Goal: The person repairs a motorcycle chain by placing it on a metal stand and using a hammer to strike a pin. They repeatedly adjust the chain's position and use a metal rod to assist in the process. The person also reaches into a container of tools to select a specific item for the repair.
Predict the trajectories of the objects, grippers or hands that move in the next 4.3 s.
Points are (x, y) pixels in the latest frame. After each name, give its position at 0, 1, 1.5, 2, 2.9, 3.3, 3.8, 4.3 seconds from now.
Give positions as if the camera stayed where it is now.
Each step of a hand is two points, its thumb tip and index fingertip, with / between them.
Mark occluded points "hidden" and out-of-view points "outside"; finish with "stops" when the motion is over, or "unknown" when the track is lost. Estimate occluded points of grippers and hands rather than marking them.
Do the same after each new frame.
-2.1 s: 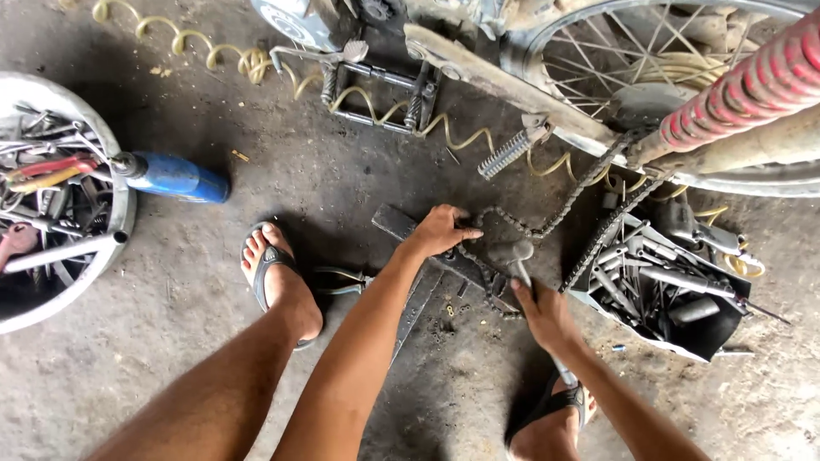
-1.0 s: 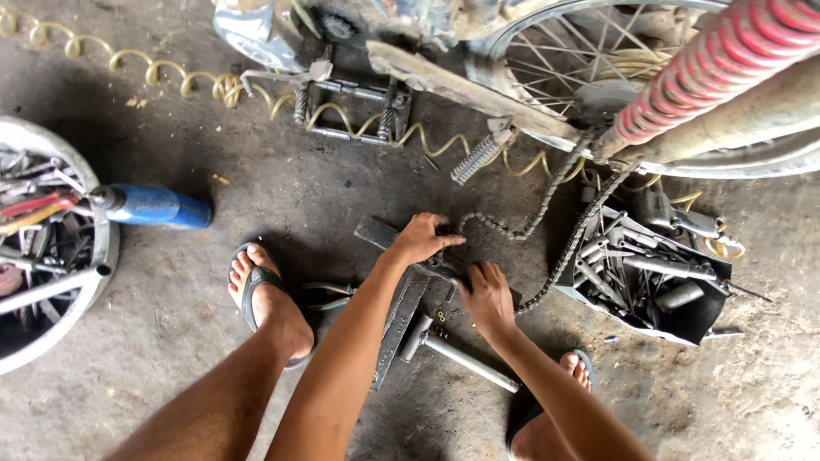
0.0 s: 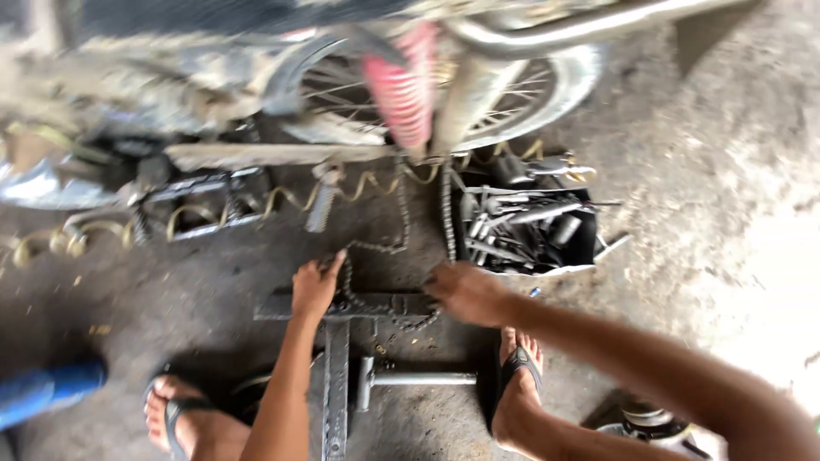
motorcycle drive chain: (365, 256) (390, 221) (462, 186) (451, 178) stops
small metal punch rod: (325, 265) (338, 264) (443, 259) (445, 250) (414, 237) stops
left hand: (343, 256)/(330, 271) (346, 252)/(351, 262) (460, 249)/(460, 260) (462, 238)/(459, 248) (425, 225)/(424, 235) stops
right hand: (440, 303)/(436, 289) (514, 287)/(510, 280) (524, 261)/(524, 241) (534, 262)/(531, 256) (543, 250)/(550, 231) (495, 271)/(499, 269) (495, 263)/(509, 239) (497, 276)/(500, 246)

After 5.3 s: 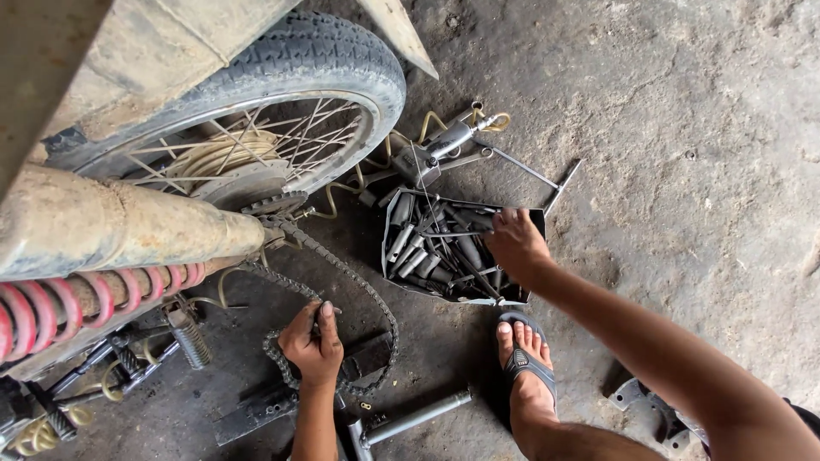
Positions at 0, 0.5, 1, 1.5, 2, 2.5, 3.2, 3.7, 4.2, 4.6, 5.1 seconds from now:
small metal punch rod: (316, 320) (329, 314) (324, 316) (325, 316) (323, 319) (319, 323) (328, 326) (322, 329) (334, 319) (337, 308) (375, 317)
left hand: (324, 303)/(332, 308) (336, 293)/(347, 301) (329, 296)/(344, 301) (328, 296)/(340, 300) (327, 298)/(341, 304) (326, 302)/(339, 312) (335, 306)/(346, 314) (329, 308)/(341, 316) (340, 300)/(354, 307) (345, 290)/(355, 299) (393, 305)/(394, 306)
right hand: (507, 250)/(497, 233) (411, 272)/(398, 263) (493, 255)/(486, 261) (450, 294)/(434, 277) (428, 250)/(428, 243) (471, 265)/(471, 256) (436, 247)/(429, 241) (466, 268)/(453, 246) (442, 265)/(427, 240) (444, 264)/(448, 273) (424, 278)/(435, 272)

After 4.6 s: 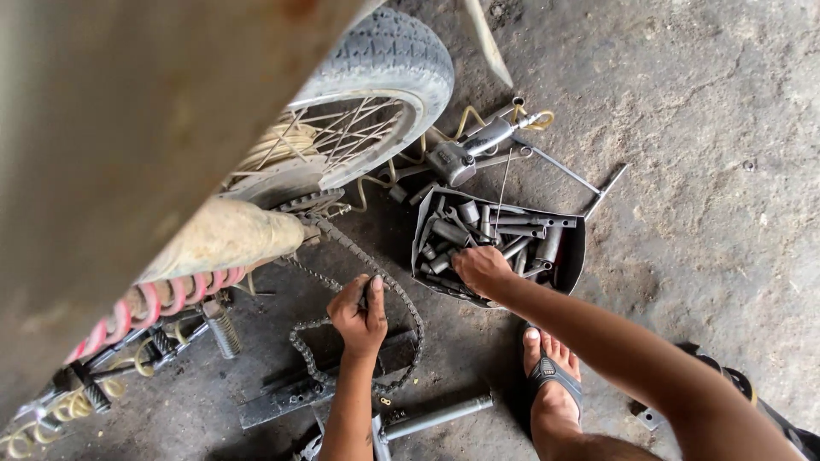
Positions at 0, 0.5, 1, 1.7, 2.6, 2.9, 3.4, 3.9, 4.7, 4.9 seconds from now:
metal hammer with pipe handle: (425, 420) (425, 420) (425, 420) (412, 412) (396, 381) (386, 388) (356, 372) (351, 374) stops
small metal punch rod: (365, 296) (401, 308) (379, 321) (323, 360) (351, 350) (355, 344) (355, 343) (357, 340) (345, 347) (346, 345)
left hand: (374, 278)/(383, 289) (420, 297)/(421, 298) (395, 323)/(385, 310) (336, 356)/(327, 344) (357, 353)/(350, 336) (360, 350)/(355, 332) (357, 347)/(357, 334) (358, 344)/(357, 331) (352, 340)/(352, 340) (352, 341)/(351, 337)
right hand: (468, 261)/(470, 270) (448, 273)/(459, 268) (448, 326)/(450, 328) (479, 383)/(482, 371) (458, 380)/(456, 373) (447, 382)/(446, 371) (425, 370)/(434, 361) (417, 374)/(426, 363) (411, 367)/(417, 352) (412, 367)/(417, 355)

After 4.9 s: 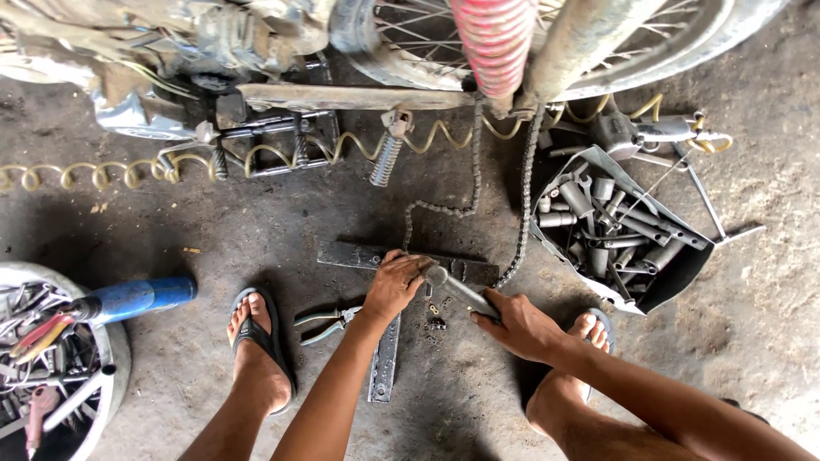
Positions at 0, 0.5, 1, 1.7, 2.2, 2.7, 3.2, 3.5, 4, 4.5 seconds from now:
metal hammer with pipe handle: (459, 289) (459, 289) (465, 288) (474, 270) (476, 269) (462, 275) (453, 286) (454, 283) (469, 277) (473, 276)
right hand: (479, 322)/(484, 315) (479, 321)/(493, 322) (481, 318)/(486, 304) (480, 300)/(487, 291) (480, 303)/(491, 299) (472, 307)/(485, 304) (470, 314)/(484, 307) (477, 319)/(488, 307) (480, 305)/(493, 305) (485, 305)/(498, 309)

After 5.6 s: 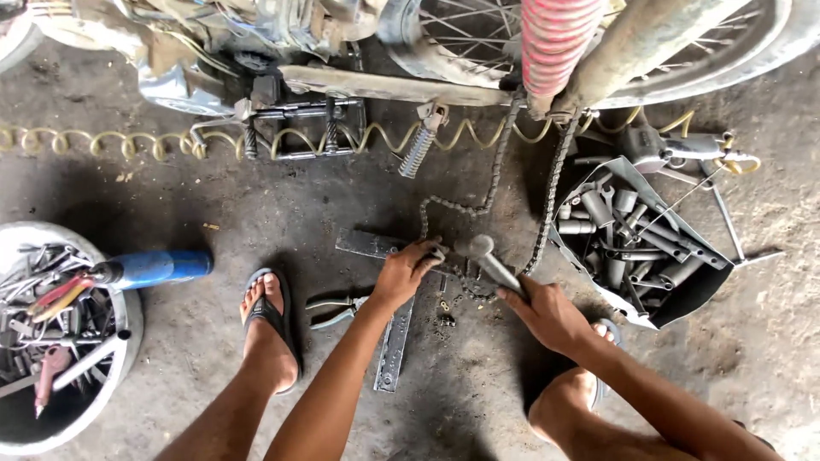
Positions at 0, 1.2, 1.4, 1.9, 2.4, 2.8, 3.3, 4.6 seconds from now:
metal hammer with pipe handle: (495, 266) (478, 270) (476, 275) (516, 265) (500, 279) (477, 278) (483, 275) (535, 319)
small metal punch rod: (436, 254) hidden hidden (433, 251) (442, 261) (436, 264) hidden (437, 273)
left hand: (439, 261)/(440, 250) (448, 266)/(447, 259) (449, 264)/(450, 255) (441, 257)/(442, 245) (445, 267)/(447, 255) (446, 266)/(450, 257) (442, 272)/(447, 258) (436, 289)/(449, 272)
right hand: (501, 299)/(514, 304) (502, 309)/(507, 297) (498, 313)/(507, 295) (523, 295)/(531, 302) (513, 307)/(526, 309) (494, 306)/(507, 310) (500, 298)/(512, 294) (547, 346)/(556, 349)

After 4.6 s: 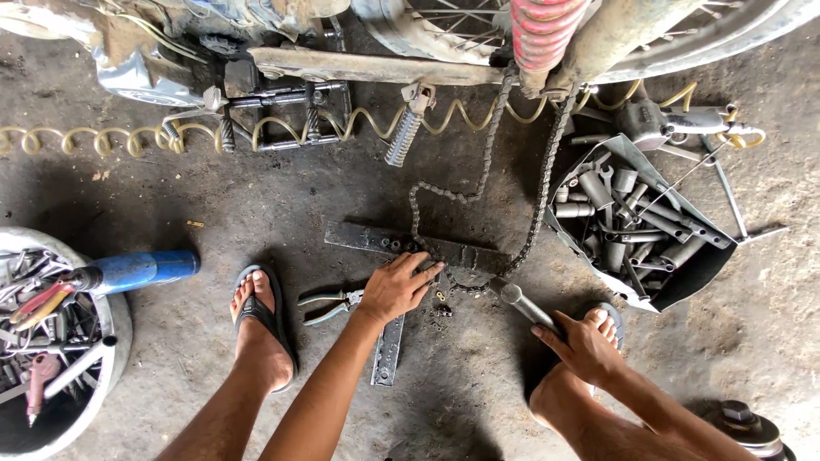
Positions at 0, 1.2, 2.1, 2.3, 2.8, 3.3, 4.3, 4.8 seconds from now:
metal hammer with pipe handle: (529, 309) (516, 295) (511, 291) (504, 290) (474, 277) (475, 274) (485, 270) (510, 281)
small metal punch rod: (428, 265) (414, 253) (425, 268) (429, 266) (429, 261) (434, 265) (430, 261) (415, 264)
left hand: (428, 281)/(441, 264) (430, 250)/(432, 238) (436, 270)/(436, 258) (437, 265)/(440, 253) (436, 267)/(436, 259) (435, 266)/(435, 259) (432, 262)/(434, 254) (425, 263)/(428, 250)
right hand: (542, 336)/(551, 338) (524, 320)/(529, 324) (519, 317)/(530, 323) (514, 314)/(523, 319) (487, 305)/(502, 302) (490, 302)/(507, 302) (496, 298)/(512, 302) (521, 307)/(527, 317)

